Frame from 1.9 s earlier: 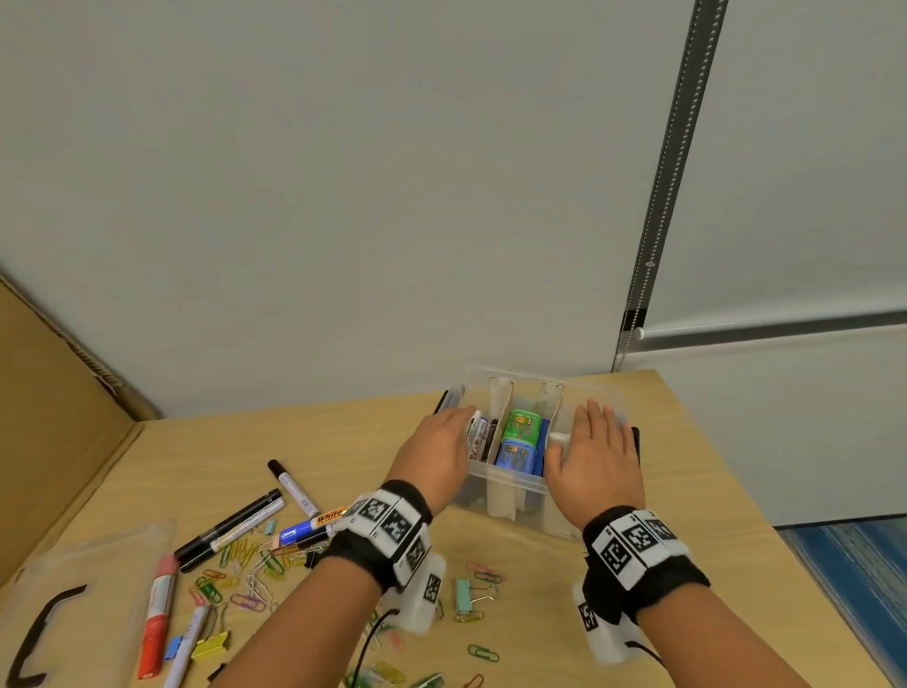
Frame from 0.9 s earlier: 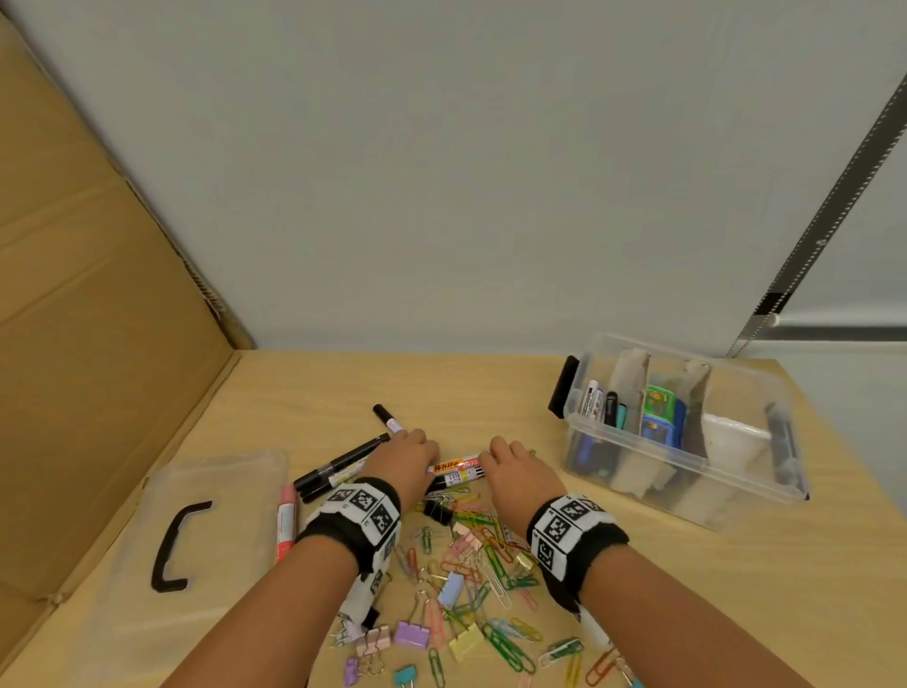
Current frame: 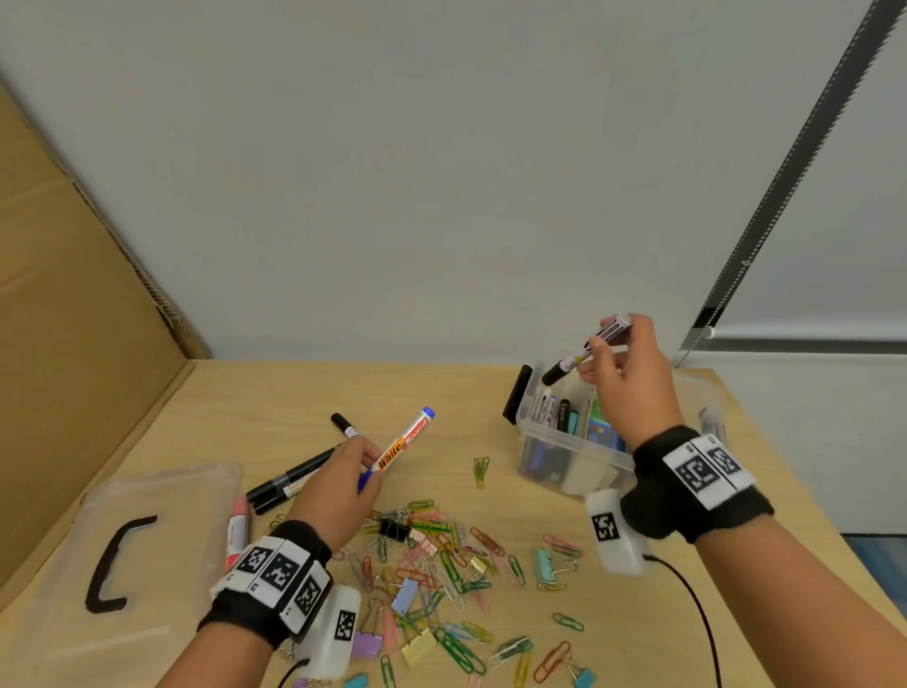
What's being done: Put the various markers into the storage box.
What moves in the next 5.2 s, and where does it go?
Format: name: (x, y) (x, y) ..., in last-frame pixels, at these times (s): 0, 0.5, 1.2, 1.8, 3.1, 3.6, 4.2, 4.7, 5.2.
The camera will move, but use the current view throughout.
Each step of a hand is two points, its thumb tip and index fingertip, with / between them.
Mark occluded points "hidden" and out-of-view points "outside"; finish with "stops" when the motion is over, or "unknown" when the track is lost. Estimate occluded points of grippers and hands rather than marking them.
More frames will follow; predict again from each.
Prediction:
blue-capped whiteboard marker: (398, 445) (407, 453) (553, 409) hidden (565, 416) (565, 416) hidden hidden hidden
slim white marker with black cap: (347, 428) (347, 428) (347, 428) (347, 428) (347, 428) (365, 448) (499, 437) (568, 388) hidden
pair of black and white markers: (291, 481) (291, 481) (291, 481) (291, 481) (319, 467) (325, 464) (332, 463) (395, 470) (406, 477)
left hand: (380, 469)/(382, 461) (389, 475)/(391, 467) (532, 432)/(539, 402) (559, 424)/(552, 420) (303, 483)/(299, 455) (311, 489)/(300, 480) (331, 482)/(329, 487) (398, 491)/(396, 494) (413, 501)/(410, 500)
right hand: (595, 337)/(601, 328) (556, 384)/(562, 381) (668, 435)/(685, 410) (678, 439)/(679, 406) (383, 458)/(388, 445) (387, 464)/(393, 453) (520, 428)/(514, 423) (581, 364)/(580, 365) (583, 377)/(576, 364)

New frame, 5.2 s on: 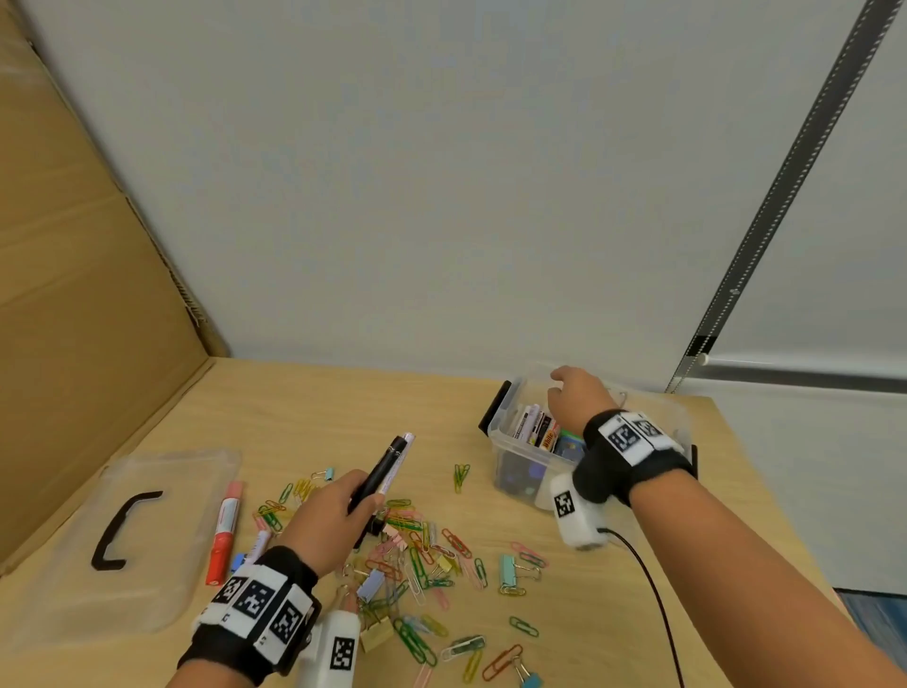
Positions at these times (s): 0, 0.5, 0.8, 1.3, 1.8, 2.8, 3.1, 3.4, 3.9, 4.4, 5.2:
pair of black and white markers: (381, 472) (544, 397) hidden hidden hidden hidden hidden hidden hidden hidden hidden
red marker: (224, 532) (224, 532) (224, 532) (224, 532) (224, 532) (242, 494) (264, 476) (322, 453) (364, 463) (479, 417) (516, 421)
long lavender marker with black cap: (258, 546) (258, 546) (258, 546) (258, 546) (252, 557) (239, 581) (363, 482) (523, 403) (516, 425) hidden hidden
left hand: (382, 493)/(381, 493) (533, 413)/(524, 415) (541, 417)/(534, 415) (522, 414)/(536, 397) (317, 501)/(336, 487) (248, 497)/(238, 500) (264, 471)/(268, 467) (317, 463)/(327, 463) (353, 473)/(371, 477) (466, 448)/(470, 397) (548, 418)/(553, 406)
right hand: (558, 391)/(555, 379) (631, 451)/(660, 428) (640, 449)/(658, 426) (636, 454)/(651, 431) (544, 464)/(552, 436) (265, 575)/(242, 548) (347, 492)/(341, 477) (504, 398)/(503, 388) (520, 399)/(518, 406) (642, 443)/(662, 423) (643, 452)/(661, 432)

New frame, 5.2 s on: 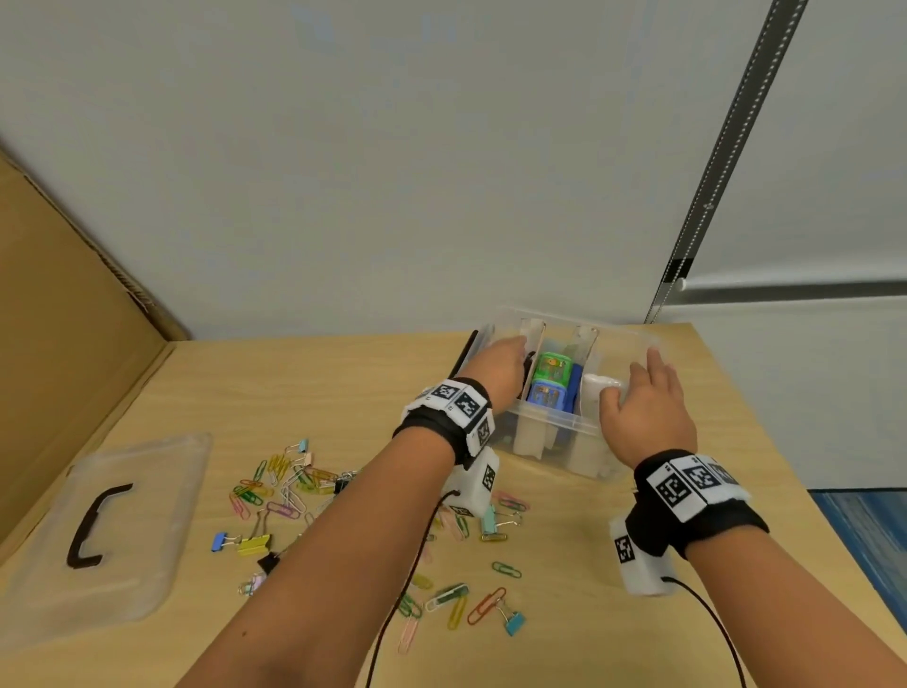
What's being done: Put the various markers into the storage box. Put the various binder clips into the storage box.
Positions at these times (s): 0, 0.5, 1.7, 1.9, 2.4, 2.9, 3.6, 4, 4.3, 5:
red marker: (485, 372) (506, 372) stops
mint green binder clip: (489, 521) (489, 521) (529, 525) hidden hidden hidden hidden hidden hidden hidden
teal binder clip: (513, 621) (513, 621) (513, 621) (504, 610) (524, 584) (533, 559) hidden hidden hidden hidden
pale yellow binder clip: hidden hidden hidden hidden hidden (371, 576) (380, 502) (528, 413) hidden hidden
left hand: (517, 364)/(523, 351) (415, 484)/(420, 466) (409, 490)/(421, 490) (375, 499)/(391, 503) (352, 596)/(392, 572) (372, 590)/(397, 554) (389, 517)/(385, 499) (542, 428)/(540, 397) (638, 352)/(642, 333) (567, 349)/(579, 335)
right hand: (615, 387)/(635, 365) (514, 441)/(502, 417) (502, 540)/(510, 537) (495, 633)/(520, 598) (510, 594)/(515, 593) (504, 574)/(512, 575) (618, 340)/(624, 317) (642, 402)/(660, 362) (642, 398)/(664, 357) (645, 407)/(664, 368)

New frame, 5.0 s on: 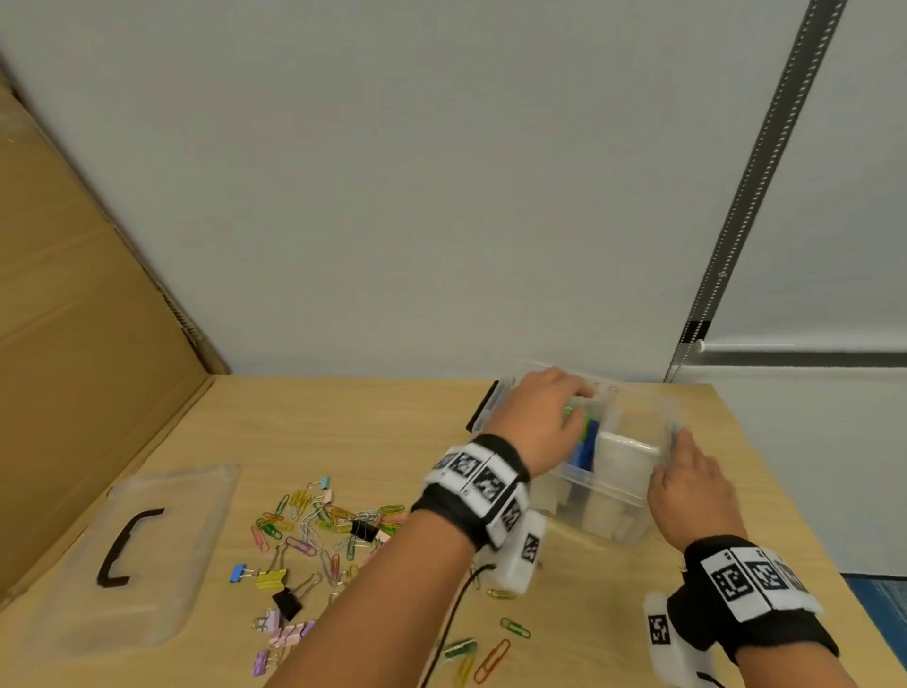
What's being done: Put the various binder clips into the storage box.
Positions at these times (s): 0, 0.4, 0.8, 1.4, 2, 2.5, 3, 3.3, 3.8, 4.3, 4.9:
black binder clip: (364, 531) (364, 531) (360, 534) hidden hidden hidden (419, 550) (413, 539) hidden hidden hidden
small pink binder clip: (381, 542) (381, 542) (381, 542) (381, 542) (389, 545) (400, 552) (395, 534) hidden hidden hidden hidden
left hand: (582, 405)/(594, 392) (307, 462)/(324, 454) (325, 488)/(337, 470) (324, 487)/(329, 482) (338, 496)/(337, 481) (333, 488)/(335, 484) (321, 481)/(328, 488) (309, 489)/(320, 512) (336, 516)/(337, 542) (354, 507)/(358, 538) (467, 500)/(474, 525)
right hand: (661, 467)/(681, 429) (471, 486)/(471, 455) (360, 517)/(367, 515) (412, 514)/(415, 509) (398, 549)/(389, 536) (400, 555)/(398, 543) (404, 531)/(392, 531) (401, 517)/(384, 518) (386, 529)/(374, 517) (416, 515)/(419, 511) (633, 406)/(632, 408)

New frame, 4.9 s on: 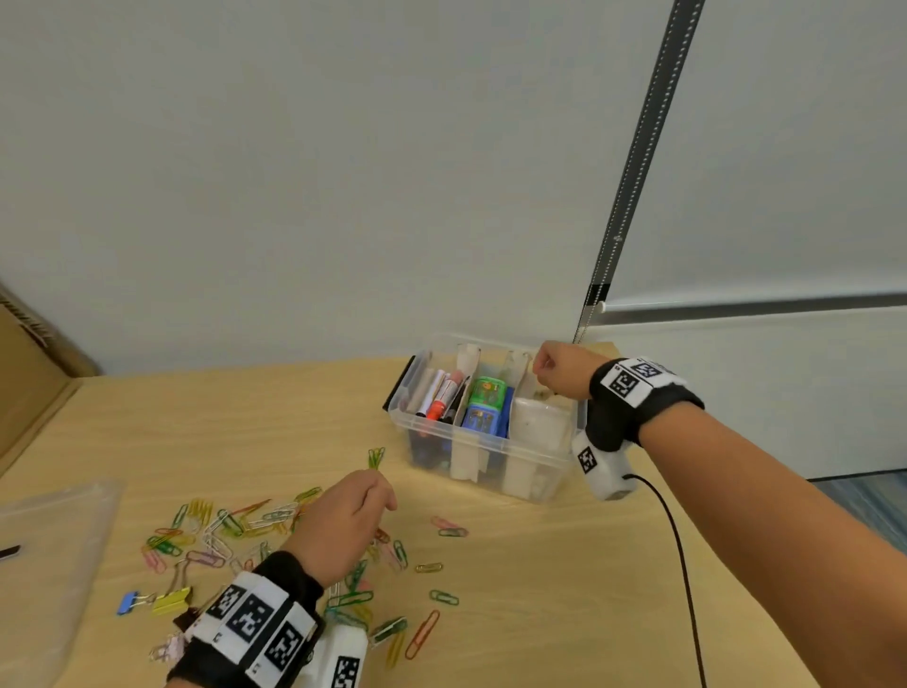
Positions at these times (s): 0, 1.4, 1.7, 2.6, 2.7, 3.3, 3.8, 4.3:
large purple binder clip: hidden hidden hidden (234, 642) (229, 638) (154, 572) (152, 623) hidden
teal binder clip: outside outside outside outside outside outside (226, 684) (242, 670)
left hand: (381, 484)/(392, 508) (488, 401)/(505, 397) (300, 470)/(330, 462) (231, 642)/(256, 623) (232, 641)/(254, 621) (153, 583)/(163, 568) (168, 623)/(174, 623) (198, 640)/(193, 642)
right hand: (541, 370)/(541, 371) (568, 418)/(569, 381) (516, 429)/(517, 381) (273, 605)/(274, 581) (273, 602)/(271, 583) (261, 581)/(274, 598) outside/(225, 660) (217, 678)/(236, 652)

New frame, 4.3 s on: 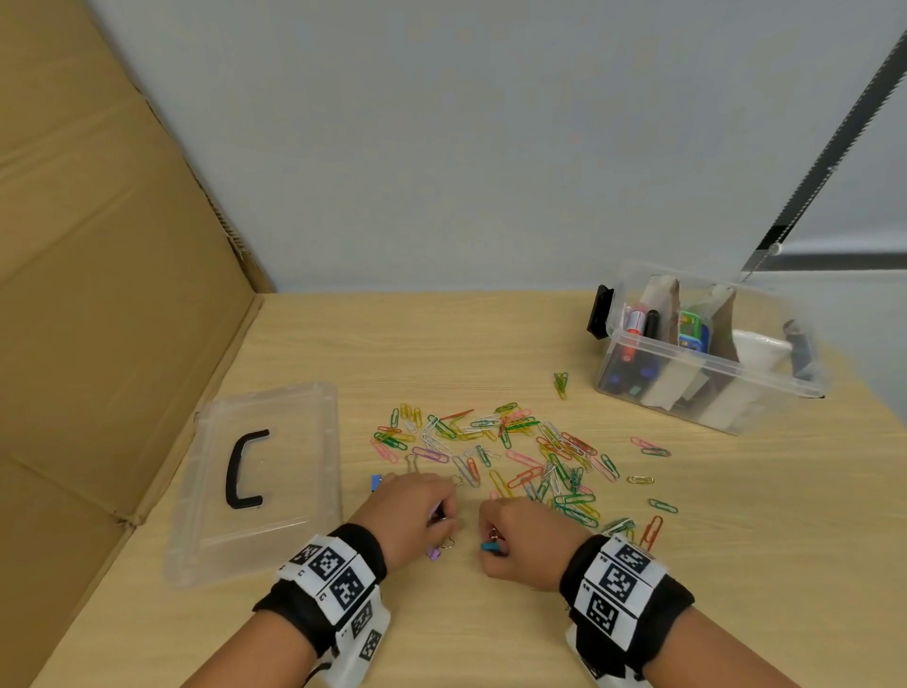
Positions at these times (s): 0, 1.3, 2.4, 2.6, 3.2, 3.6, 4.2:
left hand: (460, 516)/(453, 518) (580, 434)/(564, 450) (762, 329)/(743, 306) (781, 299)/(762, 302) (622, 426)/(622, 425) (368, 490)/(381, 468) (383, 476)/(388, 462)
right hand: (480, 548)/(484, 531) (749, 306)/(752, 307) (793, 355)/(803, 310) (796, 356)/(806, 312) (713, 402)/(712, 352) (503, 478)/(483, 472) (428, 487)/(405, 479)

